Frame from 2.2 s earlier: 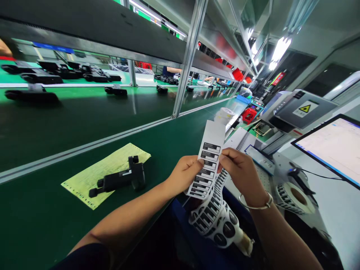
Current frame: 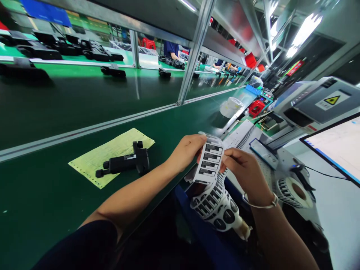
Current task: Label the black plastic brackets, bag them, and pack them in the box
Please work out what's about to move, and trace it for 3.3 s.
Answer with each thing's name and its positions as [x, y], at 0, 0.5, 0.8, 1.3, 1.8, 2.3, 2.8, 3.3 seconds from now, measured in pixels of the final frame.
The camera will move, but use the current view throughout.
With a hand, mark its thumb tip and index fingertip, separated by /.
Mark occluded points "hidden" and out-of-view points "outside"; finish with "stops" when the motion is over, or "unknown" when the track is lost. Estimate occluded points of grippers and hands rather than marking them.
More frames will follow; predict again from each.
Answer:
short label strip with blank white end: [211, 151] [216, 152] [215, 152] [215, 152] [218, 146] [221, 150] hidden hidden
left hand: [207, 135]/[202, 156] [214, 148]/[206, 155] [213, 147]/[204, 154] [214, 146]/[206, 152] [216, 149]/[212, 151] [209, 162]/[213, 166] [211, 165]/[209, 170] [217, 160]/[211, 166]
right hand: [221, 157]/[220, 165] [227, 155]/[224, 161] [226, 154]/[223, 160] [225, 152]/[221, 159] [227, 156]/[223, 161] [219, 162]/[216, 164] [218, 165]/[219, 172] [222, 164]/[219, 168]

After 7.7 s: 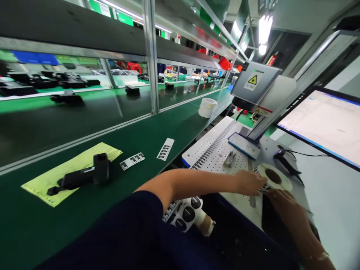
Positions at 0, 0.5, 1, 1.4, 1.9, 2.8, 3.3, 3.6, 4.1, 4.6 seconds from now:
roll of black-and-white labels: [273, 179] [267, 176] [254, 171] stops
left hand: [259, 192]/[263, 184] [243, 181]/[244, 185] [194, 152]/[192, 154] [191, 156]/[190, 158] [160, 145]/[166, 146] [161, 152]/[163, 151] [176, 148]/[178, 149] [206, 179]/[214, 172] [225, 192]/[233, 182] [235, 201]/[235, 200]
right hand: [269, 194]/[267, 192] [263, 191]/[267, 180] [259, 188]/[258, 182] [243, 182]/[245, 171] [230, 196]/[229, 195] [234, 200]/[233, 197] [234, 197]/[234, 196] [236, 193]/[234, 195] [237, 194]/[235, 196] [248, 198]/[250, 204]

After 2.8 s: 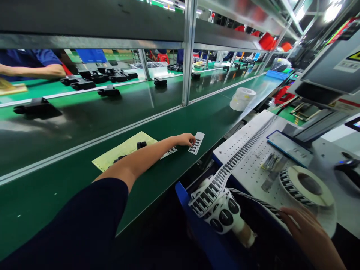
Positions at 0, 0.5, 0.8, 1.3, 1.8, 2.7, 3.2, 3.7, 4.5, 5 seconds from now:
short strip of five labels: hidden hidden hidden hidden hidden [359, 251] outside outside outside [343, 237]
left hand: [191, 146]/[194, 145] [210, 145]/[211, 145] [247, 185]/[256, 178] [278, 207]/[289, 198] [296, 224]/[296, 223] [342, 235]/[325, 233] outside outside outside [356, 222]/outside
right hand: [281, 217]/[278, 212] [283, 213]/[280, 211] [288, 210]/[282, 211] [298, 215]/[292, 215] [319, 226]/[321, 234] outside outside outside outside outside/[352, 262]

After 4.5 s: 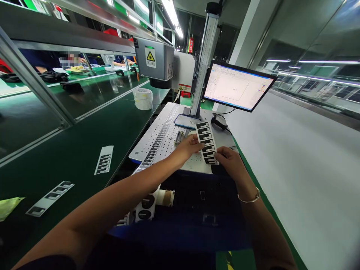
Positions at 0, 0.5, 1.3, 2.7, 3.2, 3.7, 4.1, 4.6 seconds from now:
short strip of five labels: [205, 138] [196, 154] [190, 167] [176, 135] [152, 146] [153, 153] stops
left hand: [207, 145]/[206, 142] [193, 143]/[196, 138] [198, 161]/[191, 165] [171, 138]/[167, 131] [151, 145]/[151, 133] [153, 151]/[157, 146] stops
right hand: [214, 154]/[214, 157] [207, 158]/[206, 162] [198, 162]/[200, 166] [181, 145]/[183, 150] [229, 146]/[231, 144] [227, 151]/[231, 148] [230, 152]/[232, 149] [230, 153]/[232, 149]

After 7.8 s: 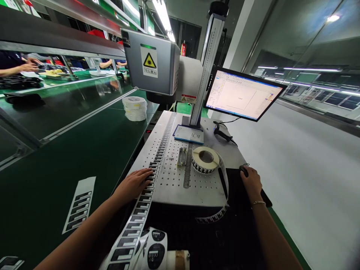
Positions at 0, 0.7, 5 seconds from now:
left hand: [151, 180]/[153, 172] [151, 180]/[155, 171] [157, 172]/[160, 164]

